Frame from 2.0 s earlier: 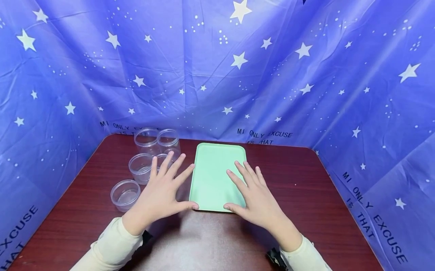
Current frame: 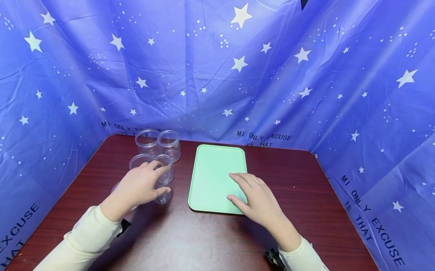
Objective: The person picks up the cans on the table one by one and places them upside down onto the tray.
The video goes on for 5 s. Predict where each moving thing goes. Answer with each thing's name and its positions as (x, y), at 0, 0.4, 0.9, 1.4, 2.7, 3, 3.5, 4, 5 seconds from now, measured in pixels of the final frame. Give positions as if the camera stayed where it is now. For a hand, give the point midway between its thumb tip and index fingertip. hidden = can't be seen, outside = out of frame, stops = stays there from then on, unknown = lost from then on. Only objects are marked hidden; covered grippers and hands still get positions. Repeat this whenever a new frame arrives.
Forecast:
tall narrow clear plastic jar: (162, 191) (162, 191) (162, 189) (162, 184) (194, 176) (203, 178) (213, 179) (219, 182) (219, 184)
left hand: (175, 179) (174, 179) (173, 179) (171, 175) (185, 172) (191, 174) (198, 176) (204, 179) (205, 182)
right hand: (234, 186) (235, 184) (235, 183) (238, 181) (246, 177) (243, 180) (242, 184) (243, 186) (242, 188)

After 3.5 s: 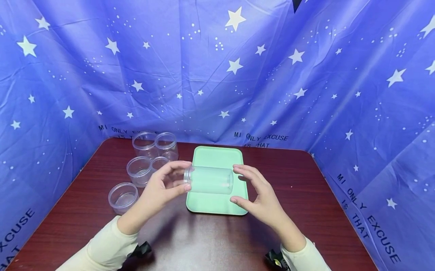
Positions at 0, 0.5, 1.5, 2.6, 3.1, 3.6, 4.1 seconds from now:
tall narrow clear plastic jar: (209, 180) (214, 183) (214, 184) (214, 184) (213, 184) (221, 178) (233, 160)
left hand: (195, 177) (201, 180) (201, 183) (200, 184) (199, 184) (197, 185) (200, 191)
right hand: (238, 185) (240, 186) (239, 189) (238, 189) (238, 189) (246, 182) (255, 159)

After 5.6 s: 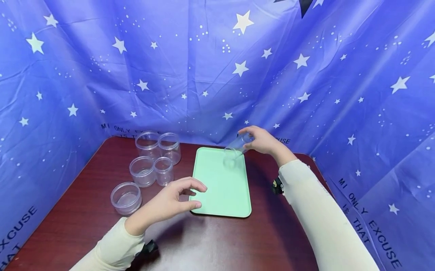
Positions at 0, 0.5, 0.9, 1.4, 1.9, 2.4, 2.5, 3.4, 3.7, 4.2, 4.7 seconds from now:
right hand: (247, 139) (243, 142) (240, 143) (239, 144) (237, 144) (237, 144) (237, 144) (238, 140) (240, 142) (239, 153) (238, 173)

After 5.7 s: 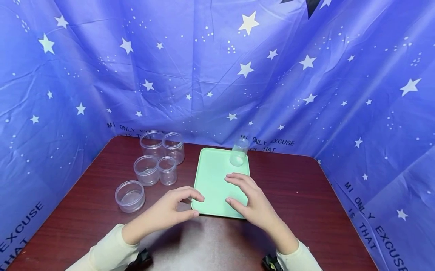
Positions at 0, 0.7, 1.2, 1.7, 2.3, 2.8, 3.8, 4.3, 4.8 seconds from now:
short wide clear plastic jar: (130, 196) (130, 196) (130, 196) (130, 196) (133, 197) (134, 196) (134, 197) (138, 195) (149, 187)
left hand: (207, 209) (183, 204) (160, 194) (150, 195) (149, 196) (148, 196) (149, 198) (152, 195) (161, 186)

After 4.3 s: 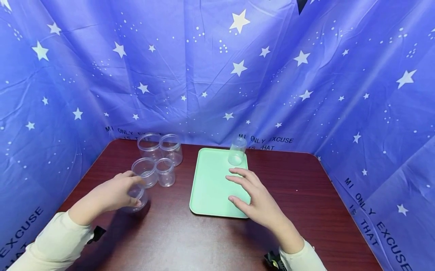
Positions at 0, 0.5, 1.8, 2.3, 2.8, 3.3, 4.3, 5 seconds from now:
short wide clear plastic jar: (134, 197) (144, 188) (172, 174) (186, 178) (196, 183) (204, 185) (212, 195) (212, 195)
left hand: (149, 197) (157, 188) (181, 174) (192, 180) (199, 184) (204, 187) (211, 197) (211, 197)
right hand: (233, 189) (239, 186) (243, 183) (243, 183) (242, 184) (239, 188) (227, 201) (225, 200)

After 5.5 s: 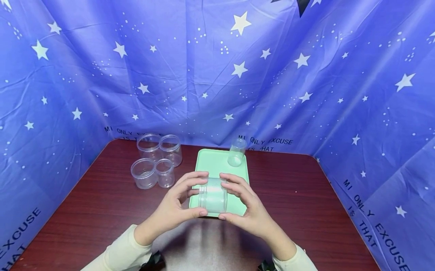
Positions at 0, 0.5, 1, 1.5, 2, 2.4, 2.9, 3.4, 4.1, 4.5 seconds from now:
short wide clear plastic jar: (213, 196) (214, 194) (218, 193) (226, 184) (229, 173) (230, 161) (227, 147) (224, 139) (221, 137) (219, 140)
right hand: (226, 201) (227, 201) (232, 199) (240, 191) (243, 178) (242, 164) (237, 147) (232, 138) (225, 135) (223, 138)

